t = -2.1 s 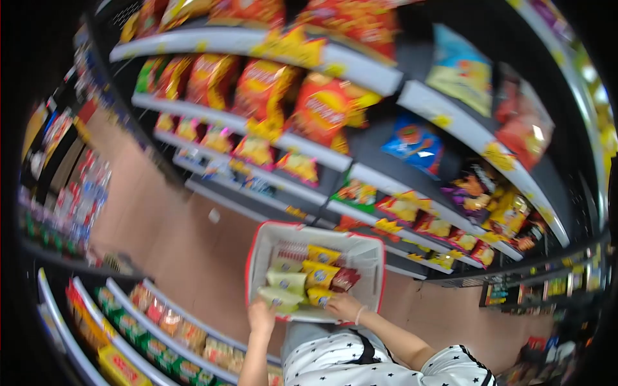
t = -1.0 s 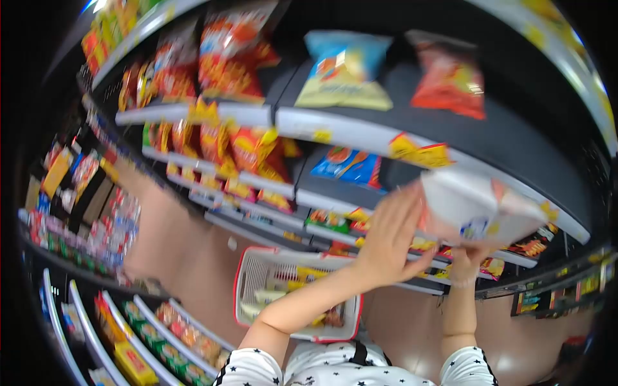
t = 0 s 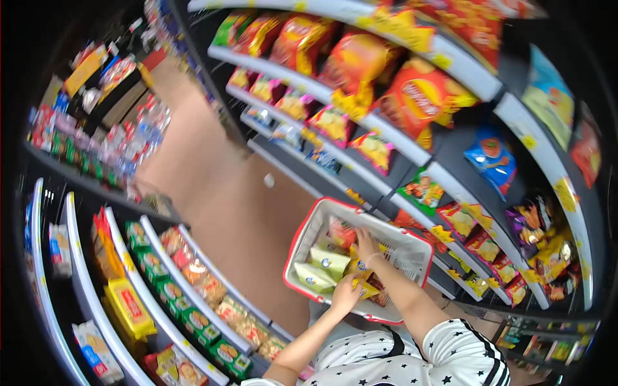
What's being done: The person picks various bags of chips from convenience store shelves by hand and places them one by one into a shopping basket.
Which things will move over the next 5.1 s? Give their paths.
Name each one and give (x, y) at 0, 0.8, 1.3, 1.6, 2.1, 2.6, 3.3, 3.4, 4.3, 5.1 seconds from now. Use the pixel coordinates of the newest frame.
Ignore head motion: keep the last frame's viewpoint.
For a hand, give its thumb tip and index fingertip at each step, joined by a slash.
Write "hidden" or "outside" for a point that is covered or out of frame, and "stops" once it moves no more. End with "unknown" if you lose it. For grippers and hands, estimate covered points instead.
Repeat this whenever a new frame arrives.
pink chip bag: (586, 150) (586, 150) (586, 150) (599, 194) (419, 256) (400, 258) (397, 250) stops
light blue and cream chip bag: (550, 96) (550, 96) (550, 96) (550, 96) (550, 96) (550, 96) (550, 92) (548, 90) (402, 266) (389, 269)
left hand: (361, 281)/(358, 275) (575, 210)/(589, 191) (580, 174)/(582, 146) (580, 231)/(591, 210) (411, 281)/(410, 263) (353, 296)/(352, 287) (552, 117)/(545, 86) (553, 116)/(542, 89) (356, 312)/(360, 296) (240, 287)/(229, 282)
right hand: (353, 244)/(356, 228) (590, 180)/(602, 180) (595, 191)/(595, 187) (598, 241)/(607, 242) (440, 274)/(442, 269) (412, 265)/(413, 256) (567, 133)/(574, 125) (567, 133)/(570, 124) (412, 284)/(412, 277) (426, 348)/(419, 348)

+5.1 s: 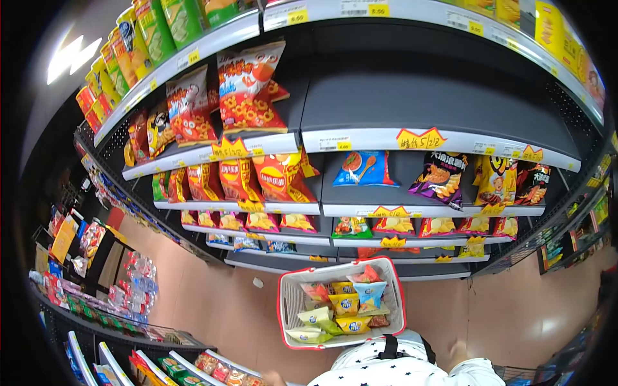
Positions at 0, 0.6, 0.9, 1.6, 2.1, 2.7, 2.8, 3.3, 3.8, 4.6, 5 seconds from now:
pink chip bag: (365, 276) (365, 276) (365, 276) (365, 276) (365, 276) (365, 276) (365, 276) (365, 276) (364, 277) (404, 255) (439, 100)
light blue and cream chip bag: (370, 295) (370, 295) (370, 295) (369, 297) (364, 241) (343, 83) (341, 84) stops
left hand: (263, 367)/(253, 368) (263, 336)/(243, 337) (364, 302)/(353, 289) (374, 310)/(359, 296) (365, 261)/(342, 243) (330, 97)/(318, 92) (327, 96)/(316, 91) (355, 259)/(345, 248) (355, 332)/(349, 323) (412, 275)/(397, 261) (449, 134)/(411, 100)
right hand: (457, 332)/(453, 336) (459, 288)/(459, 287) (389, 287)/(390, 283) (367, 306)/(377, 294) (378, 263)/(385, 234) (352, 97)/(362, 94) (351, 96)/(359, 93) (355, 94)/(371, 76) (368, 280)/(374, 268) (426, 272)/(442, 248) (465, 129)/(483, 100)

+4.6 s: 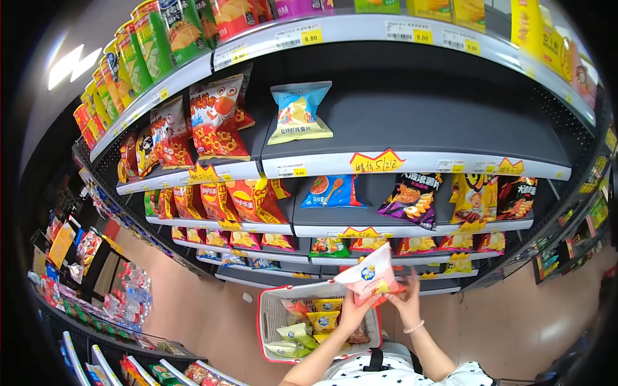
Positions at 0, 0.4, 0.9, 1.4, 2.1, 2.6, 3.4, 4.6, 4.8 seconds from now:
pink chip bag: (296, 309) hidden hidden hidden (292, 306) (300, 311) (383, 154) (384, 116) (384, 116)
pink chip bag: (371, 276) (387, 121) (381, 94) (385, 87) stops
left hand: (376, 297)/(363, 282) (394, 158)/(354, 125) (378, 112)/(354, 98) (372, 234)/(372, 222) (302, 348)/(297, 343) (301, 351)/(295, 346) (373, 192)/(352, 167) (282, 363)/(272, 356) (280, 356)/(269, 347)
right hand: (390, 294)/(410, 269) (413, 151)/(431, 117) (396, 105)/(409, 95) (419, 121)/(428, 106) (286, 311)/(293, 295) (295, 308)/(297, 303) (416, 190)/(419, 179) (332, 346)/(333, 341) (295, 353)/(295, 336)

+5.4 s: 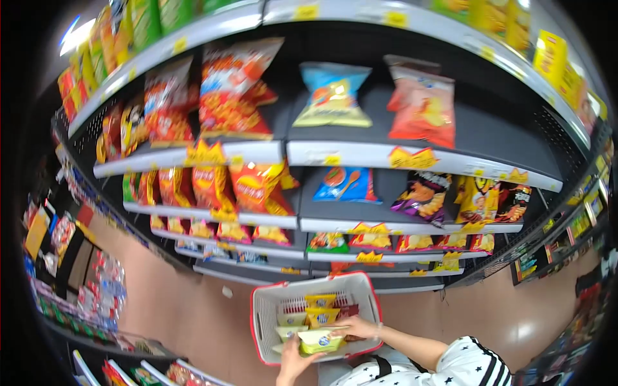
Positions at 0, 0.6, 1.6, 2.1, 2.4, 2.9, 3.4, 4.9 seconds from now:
light green chip bag: (322, 341) (510, 131) (472, 99) stops
light green chip bag: hidden hidden hidden (289, 347) (285, 346) (290, 344) (357, 304) (466, 92)
left hand: (323, 355)/(299, 333) (509, 147)/(498, 128) (485, 183)/(493, 165) (316, 343)/(307, 339) (298, 346)/(288, 338) (287, 349)/(269, 339) (349, 323)/(334, 314) (392, 301)/(396, 290)
right hand: (333, 333)/(327, 325) (519, 162)/(530, 144) (500, 128)/(515, 113) (460, 210)/(463, 199) (325, 333)/(323, 323) (292, 343)/(294, 336) (374, 300)/(368, 292) (464, 233)/(474, 222)

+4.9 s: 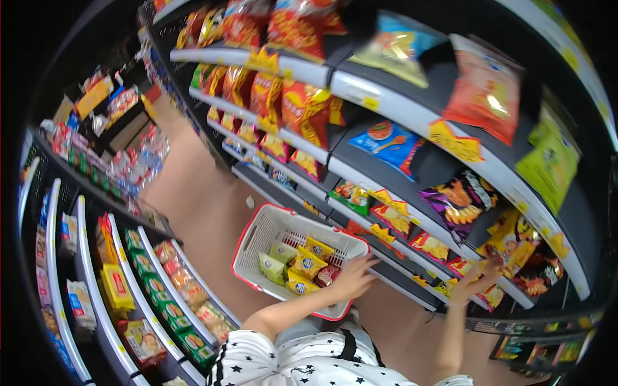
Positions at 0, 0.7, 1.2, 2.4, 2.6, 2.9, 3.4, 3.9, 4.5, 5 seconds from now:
light green chip bag: (272, 267) (268, 266) (266, 262) (566, 158) (565, 156) (561, 167) stops
light green chip bag: (283, 252) (283, 252) (283, 252) (283, 252) (283, 252) (283, 252) (283, 252) (276, 255) (280, 244) (383, 280)
left hand: (369, 284)/(379, 276) (279, 287)/(273, 279) (271, 276)/(248, 252) (550, 183)/(552, 154) (553, 181)/(550, 149) (523, 222)/(532, 195) (287, 284)/(283, 275) (287, 279)/(282, 277) (278, 263)/(260, 243) (363, 280)/(375, 257)
right hand: (476, 266)/(492, 262) (273, 265)/(278, 256) (284, 267)/(279, 263) (559, 198)/(569, 196) (560, 196)/(574, 194) (560, 208)/(584, 205) (356, 285)/(358, 280) (281, 248)/(290, 238) (289, 247)/(292, 244) (406, 296)/(404, 287)

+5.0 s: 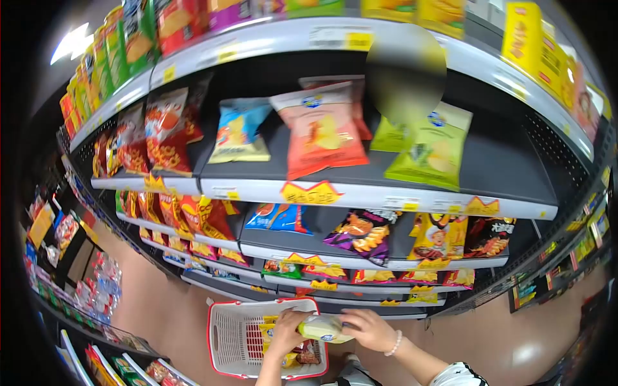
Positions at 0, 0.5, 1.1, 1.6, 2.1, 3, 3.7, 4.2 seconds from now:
light green chip bag: (324, 329) (450, 199) (440, 138) (432, 144) stops
yellow chip bag: hidden hidden hidden hidden (278, 359) (319, 343) (528, 161) (501, 151)
left hand: (311, 335)/(308, 313) (434, 222)/(411, 196) (435, 154)/(405, 133) (391, 295)/(386, 283) (264, 364)/(256, 357) (317, 356)/(305, 341) (535, 181)/(514, 155) (512, 164)/(495, 137)
right hand: (349, 333)/(342, 328) (436, 229)/(458, 200) (446, 156)/(465, 142) (459, 233)/(477, 216) (278, 362)/(277, 342) (334, 354)/(344, 327) (535, 203)/(550, 186) (519, 169)/(531, 158)

